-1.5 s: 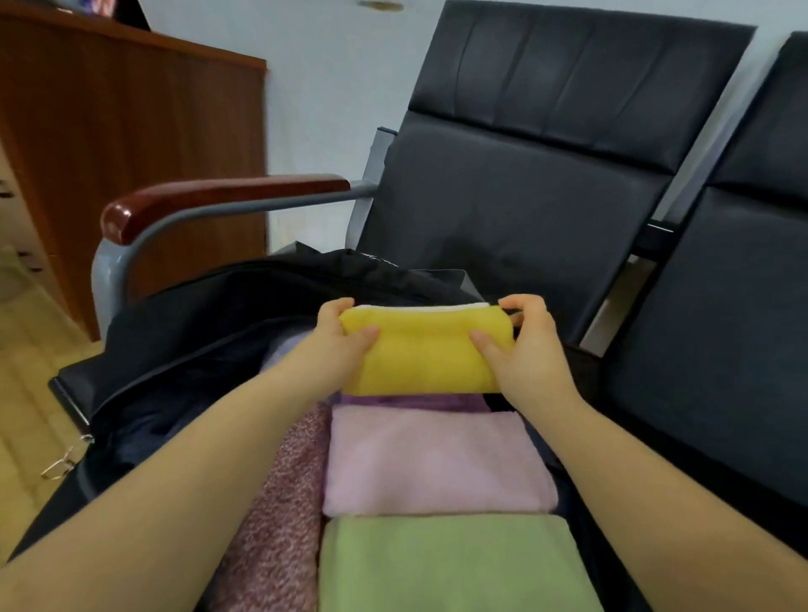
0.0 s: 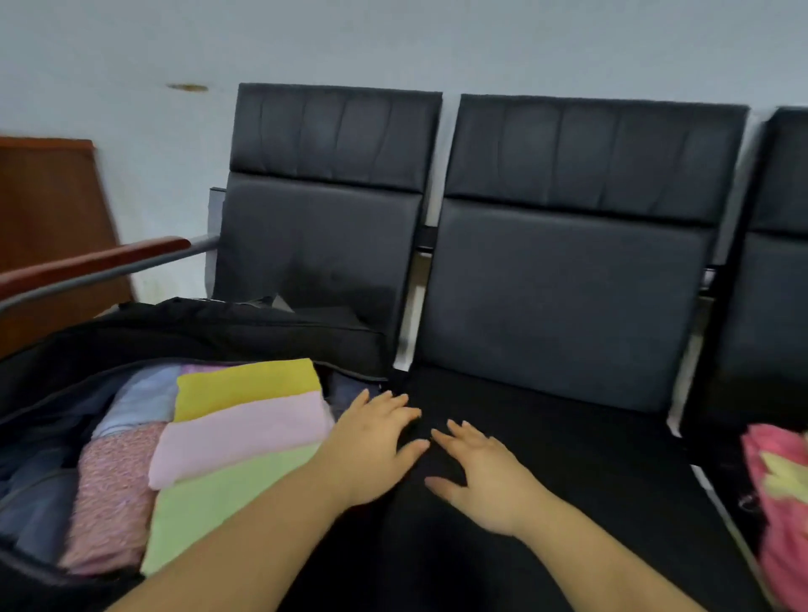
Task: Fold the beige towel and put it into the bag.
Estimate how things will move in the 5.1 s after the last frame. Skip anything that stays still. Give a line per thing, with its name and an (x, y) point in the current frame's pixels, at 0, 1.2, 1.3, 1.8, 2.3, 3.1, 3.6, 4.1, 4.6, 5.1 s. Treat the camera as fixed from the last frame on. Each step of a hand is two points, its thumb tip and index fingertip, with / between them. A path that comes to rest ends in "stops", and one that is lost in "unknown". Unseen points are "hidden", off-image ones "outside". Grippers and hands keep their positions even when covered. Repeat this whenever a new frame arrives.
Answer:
left hand: (434, 432)/(427, 393) outside outside outside outside outside outside outside (741, 476)/(732, 491) (541, 609)/outside
right hand: (412, 476)/(429, 419) outside outside outside outside outside outside outside outside/(758, 510) outside/(680, 602)

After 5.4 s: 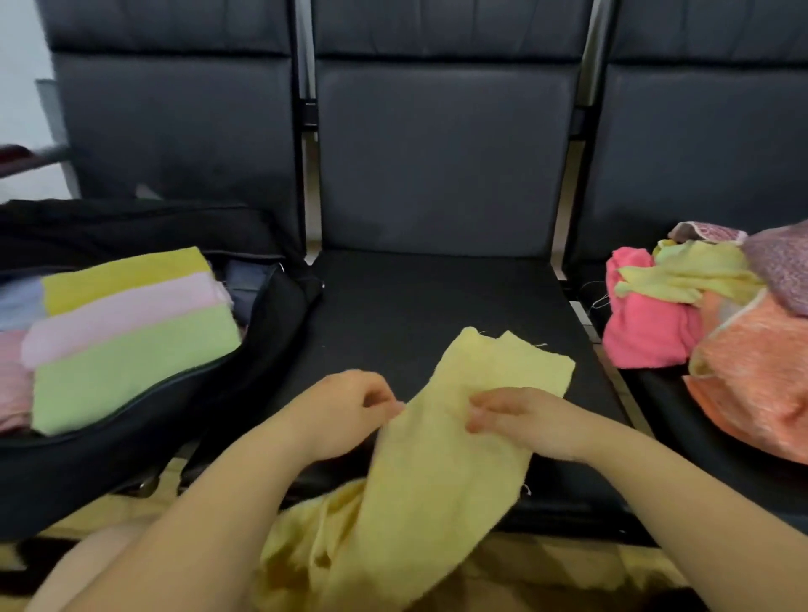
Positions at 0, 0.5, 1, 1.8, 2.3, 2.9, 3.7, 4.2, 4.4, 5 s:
pale yellow-beige towel: (423, 492) (470, 530) (475, 542) (436, 515) (478, 565) (515, 527) (464, 419) (458, 359) (457, 353) (469, 378)
left hand: (406, 402)/(395, 416) (410, 428)/(403, 431) (424, 437)/(424, 443) (347, 401)/(330, 417) (296, 520)/(291, 502) (332, 374)/(302, 421) (413, 347)/(375, 314) (418, 291)/(390, 267) (418, 283)/(389, 265) (415, 335)/(392, 291)
right hand: (461, 411)/(458, 416) (441, 435)/(448, 435) (461, 436)/(472, 436) (544, 385)/(551, 376) (705, 449)/(641, 426) (694, 372)/(716, 414) (508, 347)/(528, 319) (495, 290)/(511, 271) (501, 277)/(519, 264) (521, 332)/(534, 294)

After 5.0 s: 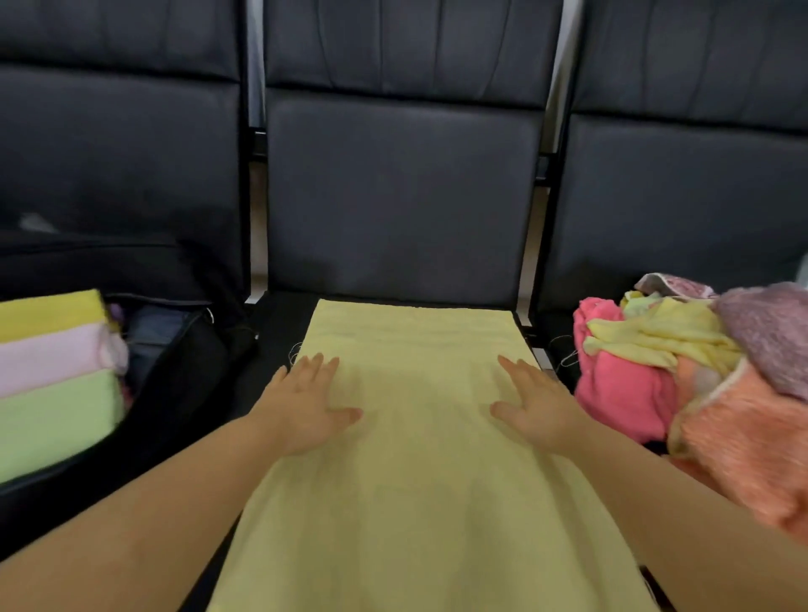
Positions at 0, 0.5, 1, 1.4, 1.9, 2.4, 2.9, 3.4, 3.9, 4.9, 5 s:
pale yellow-beige towel: (423, 454) (428, 521) (432, 524) (437, 534) (435, 575) (435, 560) (432, 504) (425, 486) (425, 450) (429, 467) (427, 466)
left hand: (359, 403)/(335, 347) (257, 534)/(226, 529) (267, 493)/(271, 464) (251, 505)/(265, 465) (7, 408)/(134, 406) (207, 390)/(195, 418) (273, 334)/(277, 316) (357, 480)/(323, 402) (267, 513)/(234, 511) (219, 574)/outside (227, 573)/(190, 609)
right hand: (482, 401)/(498, 353) (600, 530)/(611, 465) (611, 512)/(591, 470) (638, 539)/(614, 492) outside/(729, 459) (686, 406)/(685, 437) (576, 354)/(586, 326) (490, 474)/(517, 402) (585, 514)/(597, 450) (641, 596)/(657, 594) (637, 610)/(646, 602)

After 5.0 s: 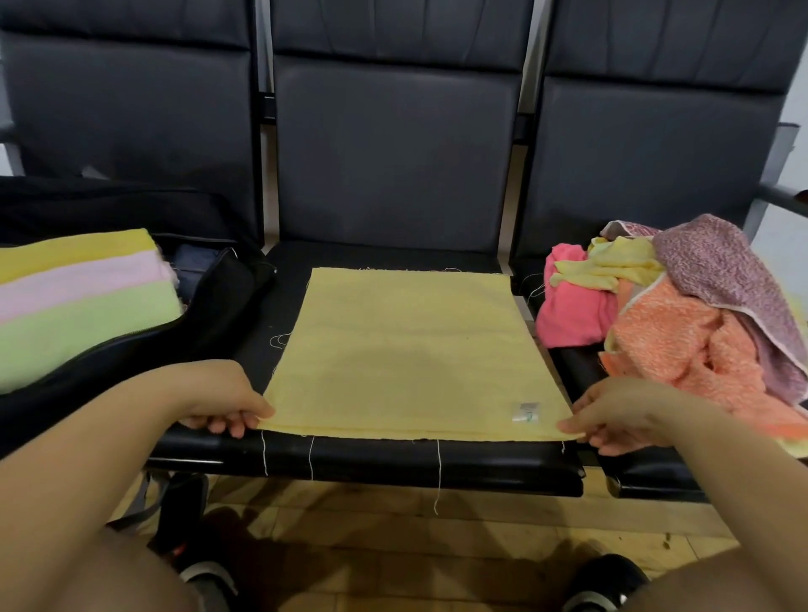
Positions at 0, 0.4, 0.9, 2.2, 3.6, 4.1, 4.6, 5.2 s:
pale yellow-beige towel: (414, 356) (413, 357) (411, 320) (402, 327) (367, 354) (354, 356) (437, 345) (444, 376)
left hand: (270, 413)/(247, 431) (273, 410)/(259, 418) (236, 280)/(258, 253) (271, 230)/(287, 230) (283, 392)/(280, 369) (263, 338)/(264, 324) (377, 245)/(384, 244) (400, 374)/(392, 365)
right hand: (558, 435)/(568, 434) (551, 411)/(556, 407) (587, 297)/(576, 296) (542, 236)/(530, 249) (262, 390)/(290, 398) (375, 320)/(382, 337) (495, 295)/(497, 302) (480, 354)/(488, 333)

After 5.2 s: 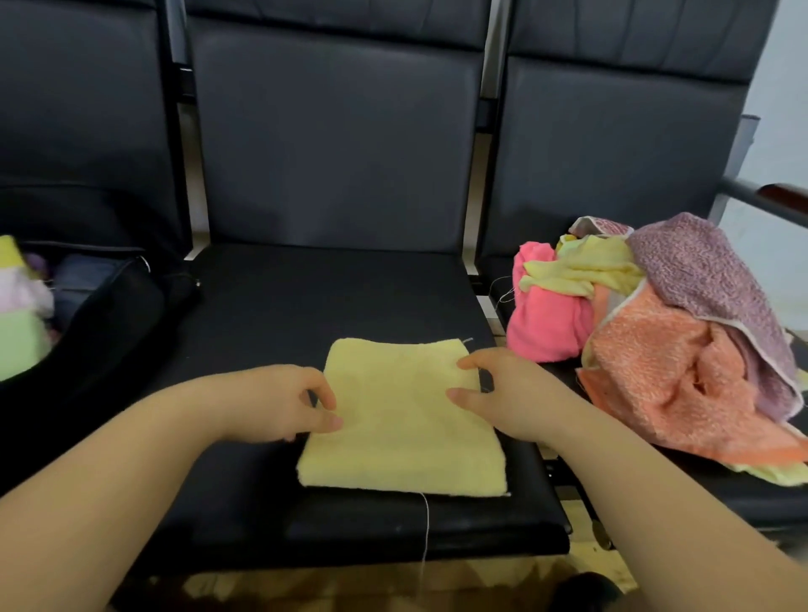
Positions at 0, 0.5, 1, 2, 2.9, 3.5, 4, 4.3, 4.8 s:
pale yellow-beige towel: (404, 416) (381, 433) (383, 389) (347, 397) (179, 462) outside outside outside outside
left hand: (348, 420)/(339, 406) (338, 436)/(339, 439) (327, 338)/(317, 372) (346, 347)/(318, 347) (223, 403)/(234, 371) (74, 352)/(55, 362) outside outside outside
right hand: (446, 387)/(455, 358) (426, 494)/(422, 413) (443, 369)/(453, 359) (426, 384)/(445, 404) (331, 449)/(352, 428) (52, 459)/(51, 413) outside outside outside

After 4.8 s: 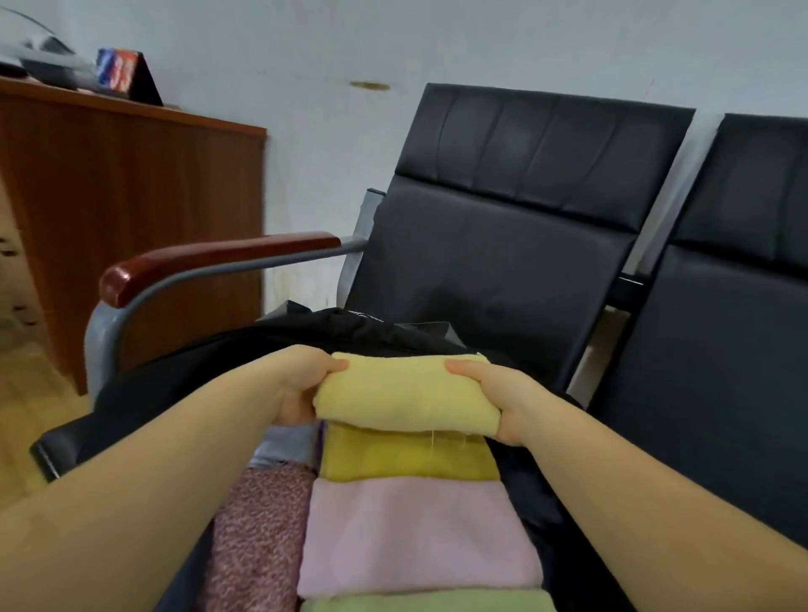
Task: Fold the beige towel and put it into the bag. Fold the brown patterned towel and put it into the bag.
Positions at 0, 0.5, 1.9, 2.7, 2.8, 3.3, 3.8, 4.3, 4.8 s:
left hand: (353, 368)/(353, 387) (351, 367)/(310, 323) outside unknown
right hand: (437, 364)/(454, 378) (430, 370)/(502, 335) outside unknown

